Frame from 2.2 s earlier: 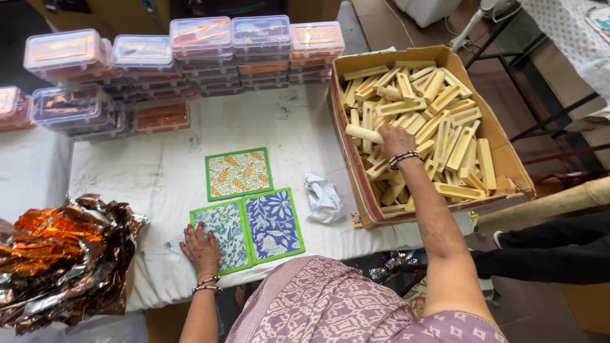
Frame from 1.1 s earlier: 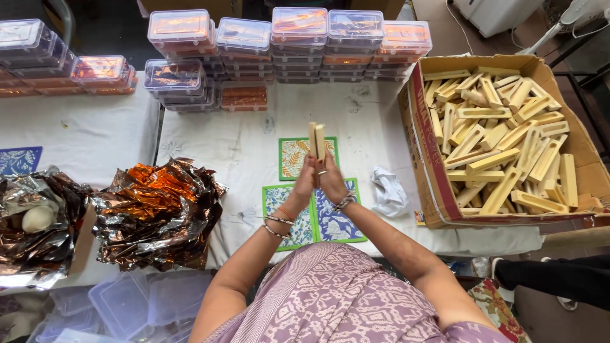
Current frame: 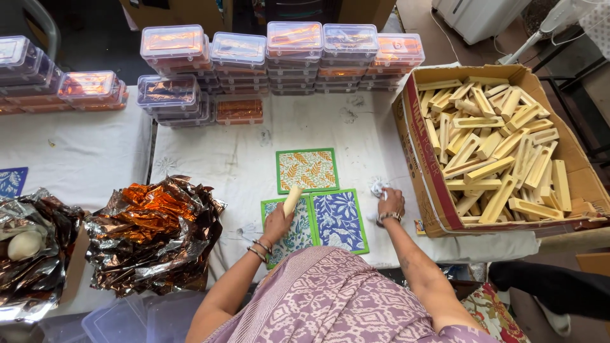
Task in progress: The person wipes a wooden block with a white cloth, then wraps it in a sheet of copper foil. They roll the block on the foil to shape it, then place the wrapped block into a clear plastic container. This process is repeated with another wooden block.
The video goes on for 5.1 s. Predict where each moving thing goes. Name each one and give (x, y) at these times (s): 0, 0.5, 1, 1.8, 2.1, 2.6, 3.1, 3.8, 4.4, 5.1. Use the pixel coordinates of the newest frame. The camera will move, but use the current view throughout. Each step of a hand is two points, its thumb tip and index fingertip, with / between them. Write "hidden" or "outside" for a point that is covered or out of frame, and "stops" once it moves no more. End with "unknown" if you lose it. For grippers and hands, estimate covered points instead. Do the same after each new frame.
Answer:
pair of grooved wooden blocks: (292, 201) (317, 204) (317, 164) (298, 182) (330, 179) (317, 171) (325, 175) (314, 206) (331, 180) (319, 162)
white cloth: (379, 190) (314, 186) (313, 165) (343, 178) (292, 201) (332, 169) (333, 154) (333, 215) (298, 193) (326, 170)
left hand: (293, 214)/(286, 205) (323, 222)/(323, 205) (323, 199)/(303, 161) (289, 201)/(290, 189) (313, 209)/(313, 207) (318, 198)/(310, 178) (322, 206)/(312, 170) (309, 206)/(314, 193) (316, 216)/(314, 206) (317, 202)/(306, 162)
right hand: (381, 196)/(383, 186) (325, 184)/(323, 186) (308, 171)/(307, 168) (337, 197)/(344, 187) (298, 206)/(296, 194) (343, 156)/(329, 159) (327, 155)/(321, 159) (318, 219)/(320, 207) (313, 189)/(313, 180) (310, 175)/(307, 174)

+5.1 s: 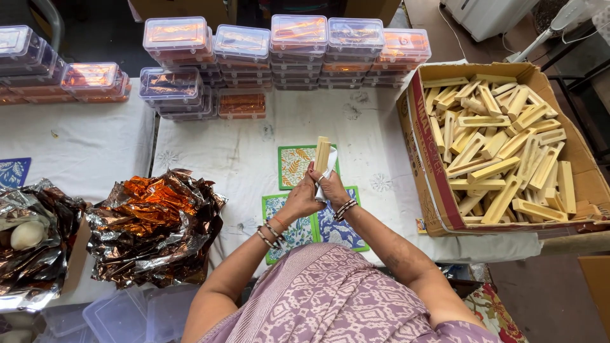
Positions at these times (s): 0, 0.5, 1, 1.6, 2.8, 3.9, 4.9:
pair of grooved wooden blocks: (322, 158) (313, 194) (335, 172) (323, 173) (314, 206) (312, 207) (321, 181)
white cloth: (329, 166) (324, 191) (311, 187) (401, 177) stops
left hand: (319, 197)/(309, 157) (301, 190)/(309, 181) (324, 204)/(322, 199) (328, 199)/(324, 183) (306, 208)/(303, 192) (131, 207)/(129, 208) (166, 202)/(146, 197)
right hand: (313, 171)/(310, 169) (320, 210)/(325, 199) (311, 192)/(310, 184) (365, 156)/(378, 144) (335, 205)/(331, 191) (336, 206)/(333, 192) (340, 188)/(342, 180)

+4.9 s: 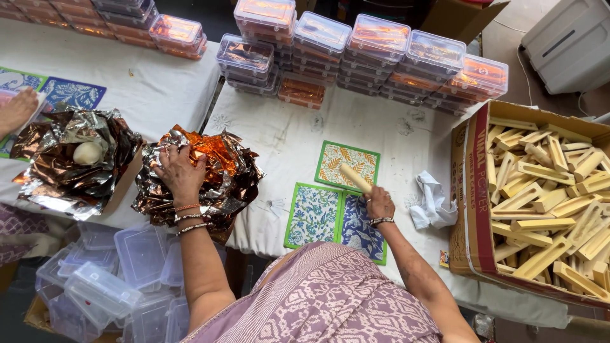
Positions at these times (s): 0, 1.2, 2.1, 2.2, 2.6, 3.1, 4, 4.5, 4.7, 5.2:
copper and silver foil sheet: hidden hidden (215, 166) (216, 166) (289, 143) (335, 188) (348, 175) (376, 171) (374, 171) (371, 169)
copper and silver foil sheet: hidden hidden hidden hidden hidden (223, 141) (287, 150) (244, 133) (210, 125) (200, 148)
left hand: (206, 157)/(190, 147) (205, 172)/(191, 165) (197, 175)/(199, 154) (195, 172)/(204, 160) (202, 173)/(198, 153) (223, 141)/(211, 126) (270, 148)/(270, 139) (236, 138)/(229, 126) (192, 137)/(186, 126) (204, 165)/(201, 162)
right hand: (367, 195)/(371, 187) (223, 146)/(223, 131) (235, 171)/(235, 166) (242, 172)/(241, 168) (335, 145)/(334, 143) (361, 170)/(359, 166) (377, 168)/(375, 166) (404, 177)/(404, 175) (407, 184)/(416, 187) (378, 175)/(392, 169)

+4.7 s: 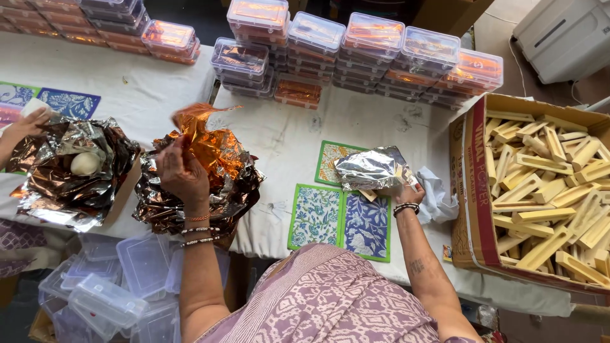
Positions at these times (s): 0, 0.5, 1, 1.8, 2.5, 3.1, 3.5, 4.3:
copper and silver foil sheet: (203, 133) (194, 156) hidden hidden hidden hidden hidden hidden
round white stone: hidden hidden hidden (221, 156) (218, 164) (220, 170) (211, 156) (213, 162)
left hand: (185, 146)/(179, 136) (200, 173)/(196, 170) (204, 185)/(203, 187) (206, 176)/(202, 169) (210, 179)/(196, 158) (213, 183)/(200, 160) (216, 184)/(184, 155) (217, 176)/(200, 159)
right hand: (405, 182)/(414, 185) (376, 175)/(390, 168) (249, 162)/(256, 141) (222, 157)/(222, 155) (220, 176)/(219, 156) (224, 177)/(220, 163) (213, 165)/(219, 142) (222, 173)/(218, 151)

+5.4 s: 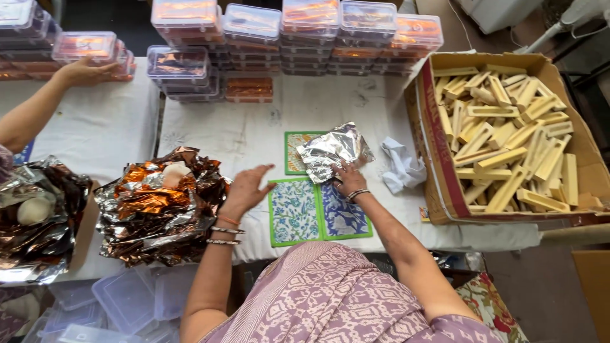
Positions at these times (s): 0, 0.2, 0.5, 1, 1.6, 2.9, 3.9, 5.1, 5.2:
pair of grooved wooden blocks: (331, 174) (331, 174) (331, 174) (331, 174) (329, 152) (325, 151) (344, 171) (354, 175) (356, 172)
copper and silver foil sheet: (334, 152) (336, 152) (329, 159) (299, 147) (277, 136) (295, 171) (288, 169) (299, 137) (303, 132)
left hand: (276, 186)/(274, 166) (297, 195)/(297, 176) (310, 196)/(316, 173) (273, 163)/(268, 165) (249, 154)/(246, 160) (301, 170)/(293, 160) (292, 211)/(292, 193) (309, 153)/(307, 150) (317, 151)/(317, 146)
right hand: (334, 183)/(331, 163) (341, 175)/(335, 167) (336, 181)/(332, 180) (344, 177)/(345, 170) (343, 161)/(341, 161) (332, 166)/(329, 158) (345, 180)/(345, 176) (355, 184)/(350, 185) (356, 182)/(351, 183)

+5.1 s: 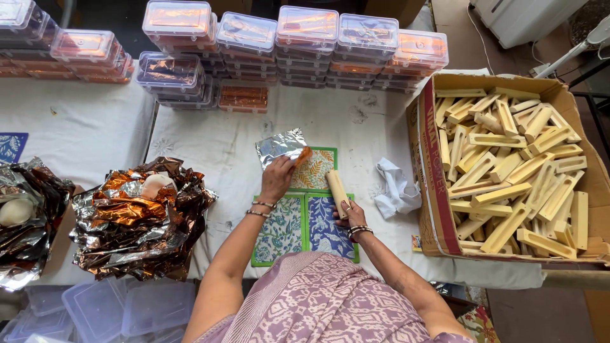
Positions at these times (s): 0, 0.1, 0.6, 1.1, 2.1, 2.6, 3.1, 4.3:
pair of grooved wooden blocks: (338, 193) (341, 190) (323, 153) (310, 153) (326, 149) (305, 162) stops
copper and silver foil sheet: (283, 150) (287, 145) (310, 142) (310, 140) (308, 142) (308, 136) stops
left hand: (293, 167)/(292, 164) (302, 165)/(302, 160) (301, 190)/(300, 176) (293, 175)/(295, 169) (303, 175)/(304, 173) (289, 168)/(294, 155) (284, 171)/(280, 149) (292, 167)/(292, 159)
right hand: (342, 201)/(338, 201) (345, 198)/(340, 198) (329, 165)/(333, 153) (318, 165)/(321, 154) (333, 161)/(336, 150) (313, 169)/(310, 156) stops

